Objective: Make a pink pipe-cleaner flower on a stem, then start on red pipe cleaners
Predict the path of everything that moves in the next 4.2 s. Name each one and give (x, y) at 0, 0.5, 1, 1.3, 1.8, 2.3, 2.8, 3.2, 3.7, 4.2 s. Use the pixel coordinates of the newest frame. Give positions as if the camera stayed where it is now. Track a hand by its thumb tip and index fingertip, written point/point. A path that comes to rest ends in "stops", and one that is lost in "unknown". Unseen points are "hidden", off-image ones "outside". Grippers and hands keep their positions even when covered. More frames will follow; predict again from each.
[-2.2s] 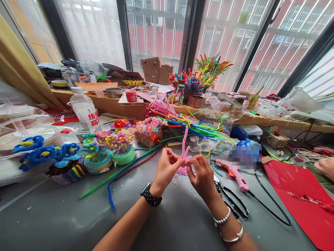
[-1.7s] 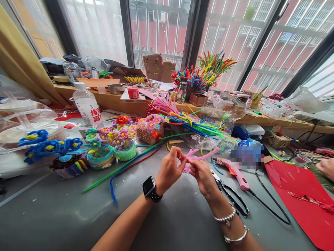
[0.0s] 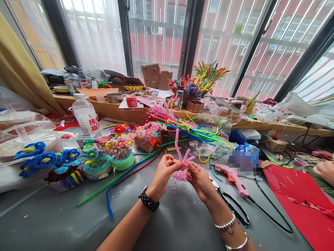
pink pipe-cleaner flower: (183, 162) (185, 162) (187, 170) (187, 175) (187, 174) (181, 159) (189, 170) (182, 160) (188, 166) (185, 164)
left hand: (183, 162)/(173, 160) (187, 166)/(182, 161) (186, 176)/(182, 166) (186, 181)/(184, 170) (184, 178)/(182, 169) (181, 163)/(180, 159) (189, 176)/(186, 165) (184, 164)/(180, 159) (188, 169)/(185, 168) (184, 163)/(182, 164)
right hand: (189, 164)/(187, 165) (191, 163)/(191, 163) (189, 167)/(188, 170) (189, 169)/(188, 170) (197, 162)/(195, 166) (191, 167)/(189, 160) (190, 167)/(189, 170) (199, 159)/(192, 159) (194, 162)/(194, 164) (191, 168)/(186, 165)

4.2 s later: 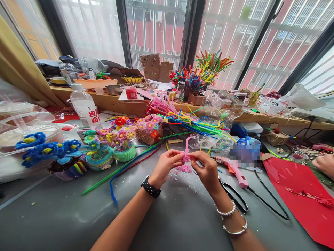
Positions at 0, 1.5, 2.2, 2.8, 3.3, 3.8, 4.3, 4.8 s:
pink pipe-cleaner flower: (186, 156) (172, 143) (174, 142) (175, 146) stops
small metal scissors: (195, 170) (194, 165) (195, 156) (188, 158) stops
left hand: (185, 155)/(182, 156) (176, 147)/(171, 144) (176, 148)/(171, 144) (178, 150)/(173, 146) stops
right hand: (192, 160)/(187, 157) (201, 170)/(200, 170) (193, 156)/(195, 159) (185, 161)/(191, 162) (185, 161)/(191, 162) (186, 161)/(191, 163) (186, 161)/(191, 165) (187, 160)/(190, 166)

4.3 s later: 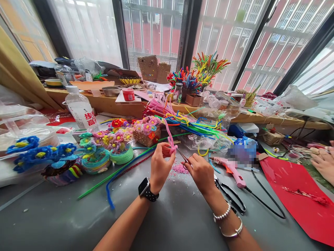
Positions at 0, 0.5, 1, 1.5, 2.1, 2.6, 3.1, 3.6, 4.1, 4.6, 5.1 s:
pink pipe-cleaner flower: (172, 147) (173, 148) (178, 150) (184, 156) stops
small metal scissors: (185, 158) (185, 160) (190, 165) stops
left hand: (175, 152)/(171, 148) (176, 152)/(171, 148) (178, 153)/(177, 151) (184, 159)/(183, 155) (183, 158)/(182, 156) (185, 161)/(183, 159) (182, 157)/(181, 156) (182, 158)/(182, 155) (182, 160)/(180, 156) (183, 159)/(176, 154) (184, 158)/(174, 154)
right hand: (184, 162)/(189, 166) (185, 161)/(188, 167) (192, 159)/(190, 160) (190, 160)/(187, 157) (189, 162)/(186, 160) (187, 159)/(188, 164) (189, 159)/(187, 154) (191, 161)/(185, 158) stops

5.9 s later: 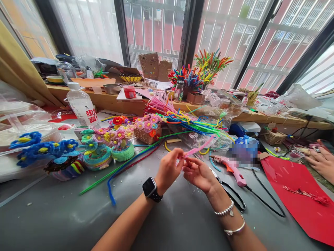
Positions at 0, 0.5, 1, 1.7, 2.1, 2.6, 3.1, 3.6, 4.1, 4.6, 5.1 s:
left hand: (183, 158)/(183, 157) (184, 154)/(175, 150) (184, 156)/(179, 154) (186, 156)/(176, 152) (184, 156)/(175, 153) (185, 157)/(177, 153) (188, 159)/(183, 156) (185, 156)/(179, 153) (187, 158)/(181, 154) (185, 156)/(178, 151) (184, 154)/(177, 150)
right hand: (188, 158)/(186, 160) (189, 159)/(184, 155) (188, 157)/(187, 160) (188, 157)/(188, 160) (188, 158)/(185, 157) (189, 158)/(189, 159) (189, 155)/(187, 158) (191, 157)/(188, 158) (194, 153)/(196, 151) (193, 157)/(190, 153) (191, 160)/(184, 156)

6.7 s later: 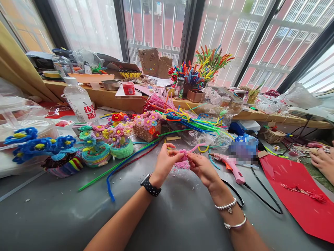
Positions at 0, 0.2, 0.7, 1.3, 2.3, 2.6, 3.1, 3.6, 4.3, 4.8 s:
right hand: (188, 154)/(188, 159) (187, 152)/(186, 158) (191, 156)/(186, 152) (188, 156)/(187, 158) (190, 154)/(189, 151) (186, 154)/(186, 155) (187, 153)/(187, 155) (187, 154)/(188, 156) (189, 152)/(186, 156) (190, 156)/(185, 154)

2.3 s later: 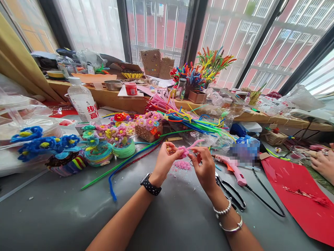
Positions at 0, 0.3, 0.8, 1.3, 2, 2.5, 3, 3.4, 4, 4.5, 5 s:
left hand: (184, 150)/(174, 147) (186, 152)/(176, 147) (185, 151)/(177, 148) (186, 153)/(177, 150) (184, 153)/(175, 150) (186, 154)/(175, 151) (187, 153)/(175, 150) (186, 150)/(186, 156) stops
right hand: (192, 155)/(191, 152) (188, 155)/(187, 156) (189, 153)/(188, 156) (189, 154)/(190, 156) (191, 153)/(188, 157) (192, 157)/(187, 155) (190, 157)/(186, 156) (192, 155)/(188, 154) (188, 154)/(187, 156) stops

